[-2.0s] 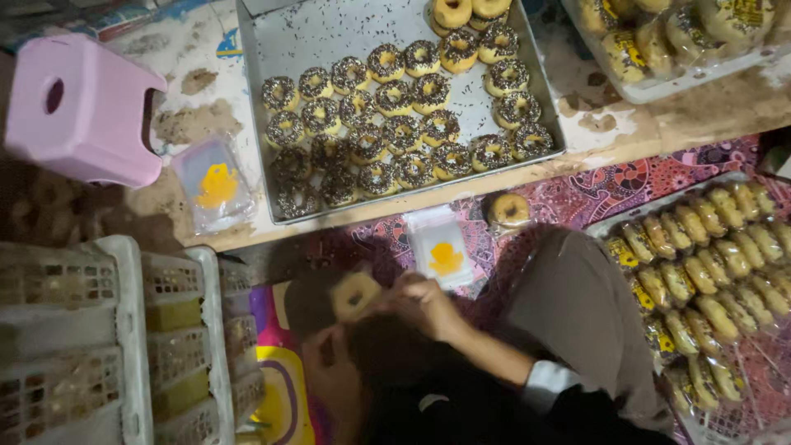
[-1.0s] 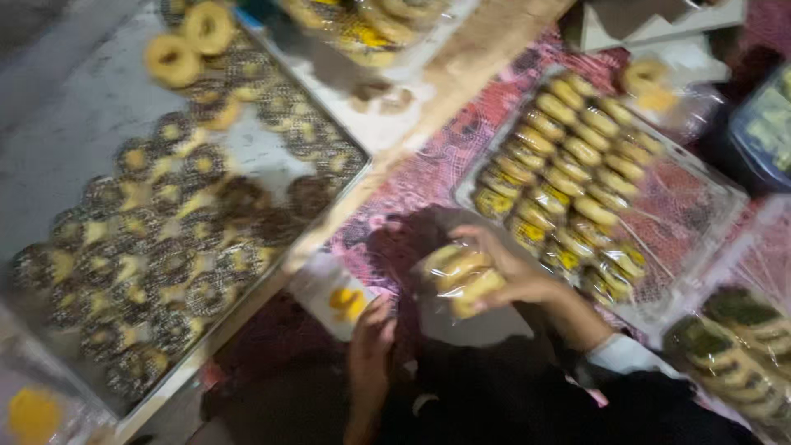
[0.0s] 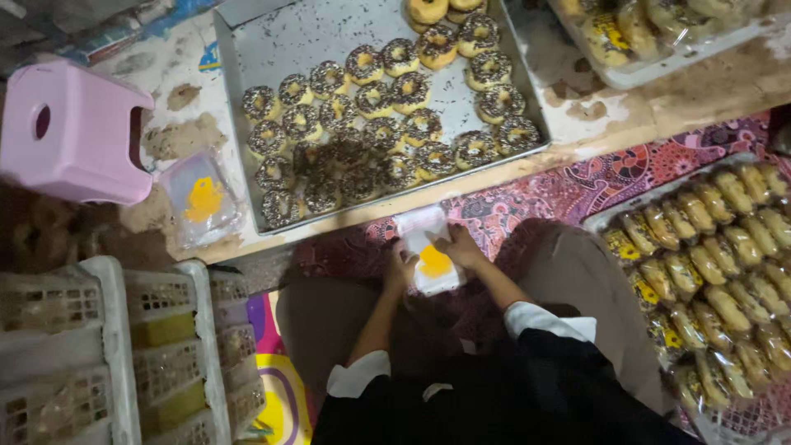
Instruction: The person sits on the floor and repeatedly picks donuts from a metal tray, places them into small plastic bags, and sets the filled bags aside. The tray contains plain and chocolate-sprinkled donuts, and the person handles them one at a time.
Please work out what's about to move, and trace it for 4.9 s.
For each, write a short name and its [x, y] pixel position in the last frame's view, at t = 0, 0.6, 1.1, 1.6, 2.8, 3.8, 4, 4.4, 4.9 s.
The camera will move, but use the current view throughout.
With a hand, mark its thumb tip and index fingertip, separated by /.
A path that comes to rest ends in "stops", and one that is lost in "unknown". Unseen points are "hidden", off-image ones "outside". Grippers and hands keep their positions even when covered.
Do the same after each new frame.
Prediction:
chocolate-sprinkled donut: [409, 90] [409, 90] [409, 90] [432, 202] [454, 370] [443, 226] [480, 210] stops
clear plastic bag with yellow logo: hidden hidden [338, 211] [385, 190] [448, 375] [443, 225] [480, 210] stops
left hand: [426, 239]/[409, 222] [422, 251]/[391, 224] [314, 210]/[339, 193] [362, 194]/[370, 187] [446, 353]/[453, 337] [411, 289]/[391, 261] [431, 266]/[400, 224] [420, 248]/[396, 221] [329, 217]/[351, 200]
right hand: [433, 236]/[442, 229] [416, 246]/[416, 241] [400, 104]/[431, 44] [440, 219]/[472, 139] [498, 302]/[478, 279] [449, 229]/[456, 220] [438, 227]/[440, 224] [420, 252]/[421, 239] [415, 150]/[436, 78]

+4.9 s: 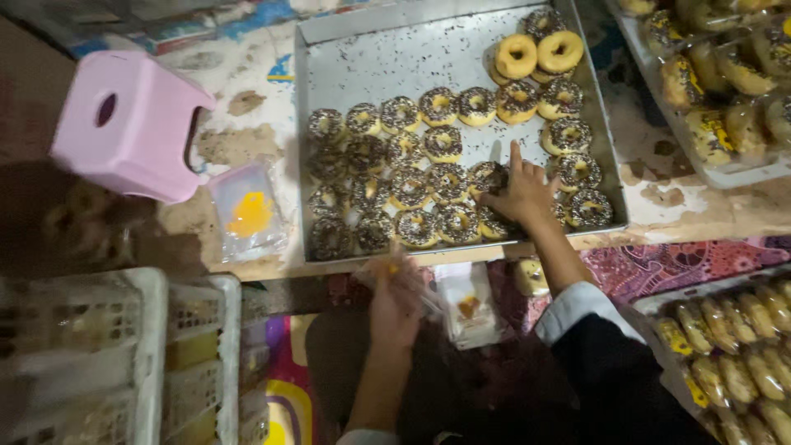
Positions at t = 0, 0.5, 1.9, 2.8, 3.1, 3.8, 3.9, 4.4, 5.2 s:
chocolate-sprinkled donut: [488, 180] [494, 296] [496, 442] [530, 303] [537, 274] stops
chocolate-sprinkled donut: [575, 172] [575, 172] [575, 172] [575, 172] [575, 172] [561, 175] [576, 163] [508, 320] outside
clear plastic bag with yellow logo: [400, 282] [461, 280] [495, 437] [530, 303] [537, 274] stops
clear plastic bag with yellow logo: hidden hidden hidden hidden hidden [422, 281] [432, 269] [494, 303] outside
left hand: [380, 261]/[405, 246] [446, 278]/[463, 257] [469, 382]/[492, 374] [471, 317]/[443, 272] [483, 310]/[444, 262] [398, 276]/[420, 259] [413, 267]/[430, 247] [491, 303]/[491, 281] [512, 409]/[511, 406]
right hand: [477, 204]/[515, 137] [506, 336]/[580, 288] [488, 410]/[477, 401] [523, 270]/[524, 269] [446, 291]/[444, 279] [543, 186]/[594, 134] [556, 188]/[601, 132] [527, 340]/[594, 284] [557, 390]/[558, 374]

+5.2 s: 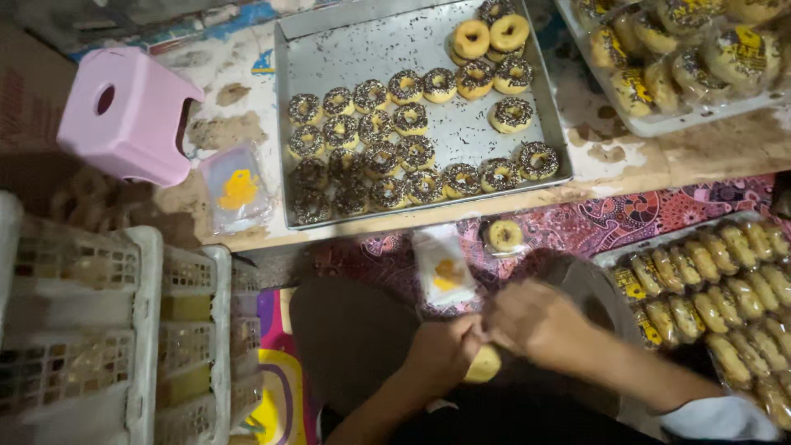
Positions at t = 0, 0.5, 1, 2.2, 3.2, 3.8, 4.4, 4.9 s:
chocolate-sprinkled donut: [481, 362] [449, 364] [389, 318] hidden hidden hidden hidden hidden
chocolate-sprinkled donut: [415, 153] [415, 153] [415, 153] [415, 153] [415, 153] [414, 144] [457, 245] [451, 250]
clear plastic bag with yellow logo: [481, 360] [449, 360] [389, 318] hidden hidden hidden hidden hidden
clear plastic bag with yellow logo: hidden hidden hidden hidden hidden [358, 215] [417, 225] [450, 250]
left hand: [470, 330]/[471, 332] [421, 313]/[434, 313] [374, 343]/[371, 335] [424, 315]/[423, 295] [456, 272]/[420, 231] [337, 218]/[353, 210] [419, 222]/[419, 212] [449, 237]/[458, 231]
right hand: [506, 308]/[506, 293] [437, 333]/[431, 332] [405, 317]/[402, 303] outside [433, 261]/[435, 257] [402, 158]/[437, 107] [459, 263]/[505, 200] [489, 262]/[525, 213]

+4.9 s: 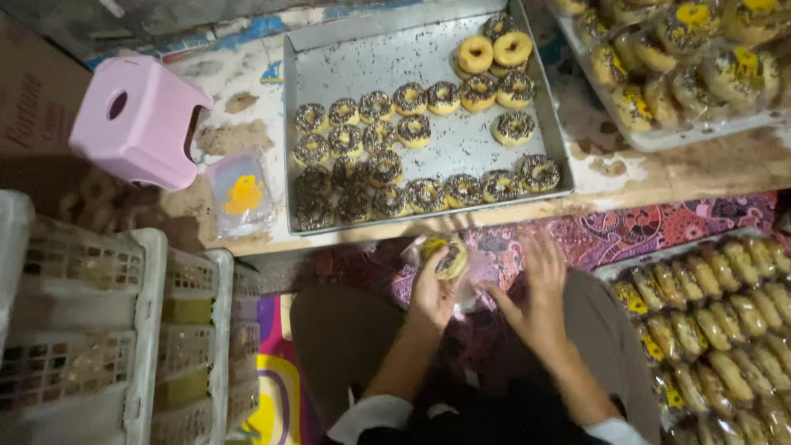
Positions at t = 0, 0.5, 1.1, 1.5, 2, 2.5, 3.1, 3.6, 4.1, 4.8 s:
chocolate-sprinkled donut: [449, 260] [494, 353] [433, 339] [353, 344] [504, 244] stops
chocolate-sprinkled donut: [425, 195] [425, 195] [425, 195] [425, 195] [425, 195] [425, 195] [450, 189] [478, 261] [463, 248] [496, 349]
clear plastic bag with yellow logo: [445, 260] [494, 350] [431, 336] [352, 343] [504, 244] stops
clear plastic bag with yellow logo: hidden hidden hidden hidden hidden [425, 260] [380, 233] [424, 248] [455, 247] [493, 347]
left hand: [447, 246]/[456, 240] [483, 322]/[492, 323] [409, 304]/[416, 300] [342, 366]/[336, 360] [454, 293]/[422, 250] [422, 261]/[394, 255] [354, 231]/[372, 217] [385, 246]/[402, 230] [466, 249]/[471, 240] [488, 327]/[488, 332]
right hand: [484, 273]/[519, 225] [512, 313]/[505, 297] [441, 297]/[428, 296] [377, 345]/[382, 341] [454, 261]/[456, 255] [435, 275]/[425, 250] [437, 217]/[458, 142] [477, 280]/[521, 215] [477, 285]/[520, 223] [514, 315]/[510, 300]

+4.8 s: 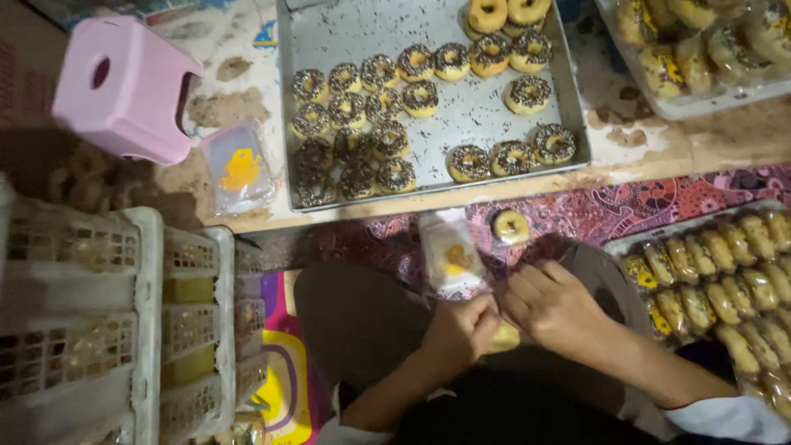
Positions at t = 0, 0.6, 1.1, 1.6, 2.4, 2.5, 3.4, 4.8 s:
chocolate-sprinkled donut: [499, 335] [454, 344] [411, 314] [518, 226] stops
chocolate-sprinkled donut: [468, 163] [468, 163] [468, 163] [468, 163] [468, 163] [470, 155] [455, 240] [441, 321]
clear plastic bag with yellow logo: [497, 333] [454, 341] [411, 314] [518, 226] stops
clear plastic bag with yellow logo: hidden hidden hidden hidden [396, 222] [403, 213] [448, 238] [439, 317]
left hand: [492, 313]/[491, 318] [417, 307]/[429, 307] [398, 340]/[395, 329] [463, 272]/[432, 227] [368, 219]/[391, 210] [376, 211]/[401, 199] [441, 229]/[450, 216] [403, 302]/[412, 299]
right hand: [519, 301]/[515, 286] [460, 304]/[440, 306] [419, 319]/[411, 302] [463, 237]/[460, 231] [447, 180]/[475, 122] [457, 173]/[477, 121] [463, 260]/[514, 202] [445, 289]/[438, 294]

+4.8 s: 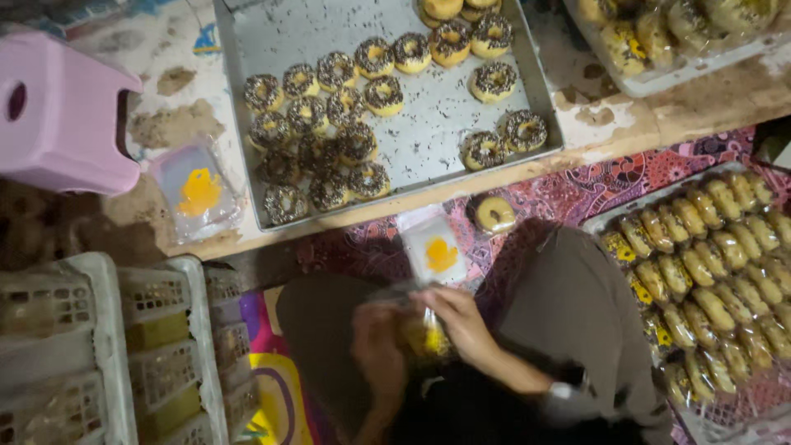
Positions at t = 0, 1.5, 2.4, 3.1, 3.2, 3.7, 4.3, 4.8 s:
chocolate-sprinkled donut: [424, 336] outside hidden hidden hidden hidden hidden hidden
chocolate-sprinkled donut: [523, 131] [523, 131] [523, 131] [523, 131] [523, 131] [509, 207] [447, 250] [498, 346]
clear plastic bag with yellow logo: [421, 331] outside hidden hidden hidden hidden hidden hidden
clear plastic bag with yellow logo: hidden hidden hidden [428, 253] [391, 250] [417, 220] [443, 251] [496, 351]
left hand: [383, 320]/[392, 316] [442, 306]/[440, 281] [425, 250]/[398, 219] [395, 243]/[411, 236] [373, 234]/[396, 227] [396, 213]/[416, 198] [448, 242]/[455, 230] [481, 318]/[487, 299]
right hand: [425, 301]/[418, 307] outside [434, 242]/[442, 222] [441, 289]/[414, 265] [480, 209]/[457, 185] [510, 235]/[545, 143] [492, 276]/[506, 236] [509, 317]/[500, 301]

